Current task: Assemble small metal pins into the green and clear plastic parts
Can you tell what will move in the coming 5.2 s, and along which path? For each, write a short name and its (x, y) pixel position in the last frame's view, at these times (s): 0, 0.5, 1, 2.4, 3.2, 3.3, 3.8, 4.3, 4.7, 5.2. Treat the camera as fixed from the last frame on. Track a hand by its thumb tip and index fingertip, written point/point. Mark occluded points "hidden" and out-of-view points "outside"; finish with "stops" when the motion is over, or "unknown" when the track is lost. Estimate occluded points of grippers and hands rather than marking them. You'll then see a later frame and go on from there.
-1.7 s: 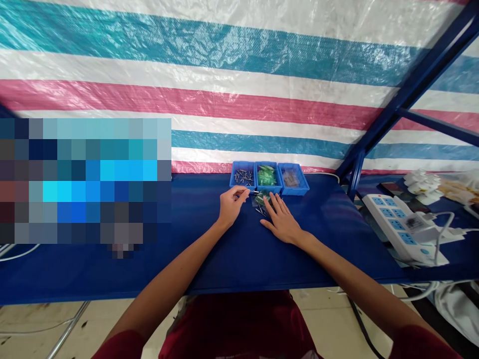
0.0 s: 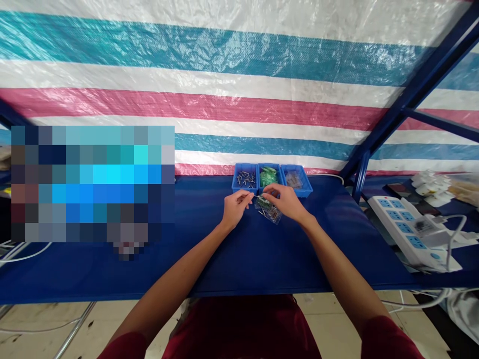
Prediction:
small metal pin: (256, 196) (258, 196) (258, 195) (257, 197) (258, 197) (258, 197) (249, 176) hidden hidden hidden
left hand: (254, 195)/(253, 199) (256, 195)/(256, 201) (256, 196)/(256, 199) (257, 196)/(256, 195) (256, 196)/(255, 200) (256, 197)/(256, 200) (249, 174)/(247, 172) (262, 214)/(261, 212) stops

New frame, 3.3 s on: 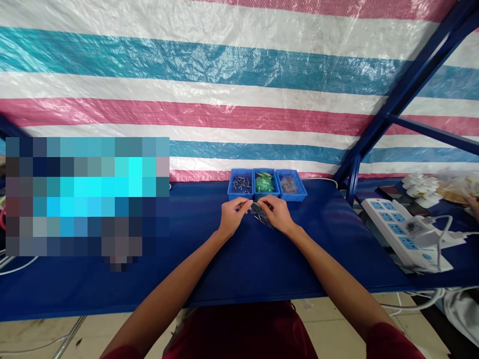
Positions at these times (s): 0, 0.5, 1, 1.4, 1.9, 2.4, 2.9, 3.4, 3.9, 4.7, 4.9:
small metal pin: (254, 202) (245, 182) hidden hidden hidden hidden hidden hidden hidden hidden hidden
small metal pin: hidden hidden hidden hidden (258, 216) (255, 202) stops
left hand: (252, 203)/(252, 206) (244, 180)/(243, 178) (259, 219)/(258, 218) (258, 220)/(256, 219) (256, 217)/(255, 219) (254, 202)/(254, 204) (258, 200)/(258, 201) (253, 198)/(254, 205) (255, 201)/(254, 203) stops
right hand: (259, 202)/(257, 206) (265, 201)/(262, 204) (267, 200)/(264, 203) (266, 201)/(264, 204) (266, 200)/(264, 204) (261, 203)/(259, 205) (265, 196)/(267, 206) (264, 200)/(263, 203) (263, 198)/(262, 205) (263, 198)/(263, 209) (266, 195)/(264, 203)

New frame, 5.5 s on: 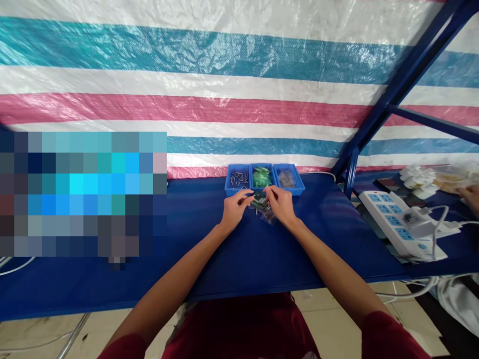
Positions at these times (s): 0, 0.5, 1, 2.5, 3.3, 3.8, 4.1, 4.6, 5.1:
small metal pin: (252, 194) (247, 196) (237, 181) hidden hidden hidden hidden hidden hidden
bunch of green plastic parts: (258, 201) (258, 201) (258, 201) (252, 199) (255, 198) (251, 199) (254, 200) (249, 199) (248, 202)
left hand: (254, 197)/(253, 195) (251, 195)/(247, 190) (241, 181)/(239, 191) (253, 200)/(251, 195) (254, 199)/(252, 201) (246, 192)/(246, 193) (254, 201)/(251, 200) (246, 191)/(248, 193) (249, 195)/(249, 197)
right hand: (267, 188)/(263, 196) (256, 198)/(255, 201) (266, 188)/(265, 199) (259, 196)/(258, 201) (260, 195)/(259, 194) (258, 200)/(251, 198) (258, 197)/(257, 194) (251, 209)/(250, 196) (256, 199)/(251, 199)

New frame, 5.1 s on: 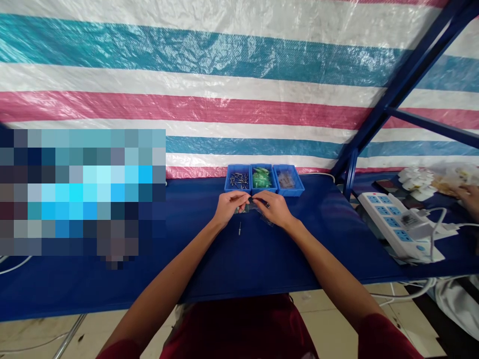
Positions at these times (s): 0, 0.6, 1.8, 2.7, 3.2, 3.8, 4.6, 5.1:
small metal pin: hidden hidden hidden hidden hidden hidden (274, 207) (261, 200)
left hand: (248, 196)/(249, 198) (243, 207)/(242, 208) (243, 230)/(245, 225) (248, 209)/(248, 211) (253, 213)/(249, 210) (258, 213)/(250, 214) (254, 212)/(252, 213) (252, 201)/(255, 199)

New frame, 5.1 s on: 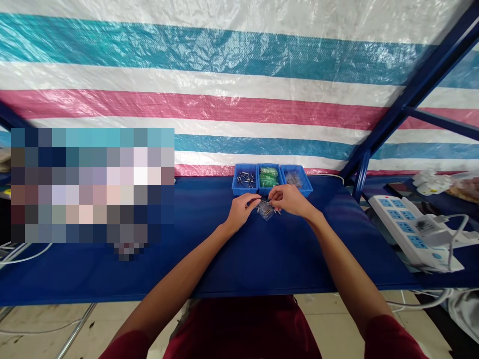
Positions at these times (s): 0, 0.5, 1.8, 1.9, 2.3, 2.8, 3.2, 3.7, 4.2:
right hand: (272, 204)/(270, 203) (269, 202)/(269, 200) (267, 196)/(264, 201) (266, 196)/(264, 199) (266, 197)/(263, 199) (266, 198)/(263, 196) (267, 198)/(263, 199) (266, 199)/(264, 197) (267, 198)/(264, 201)

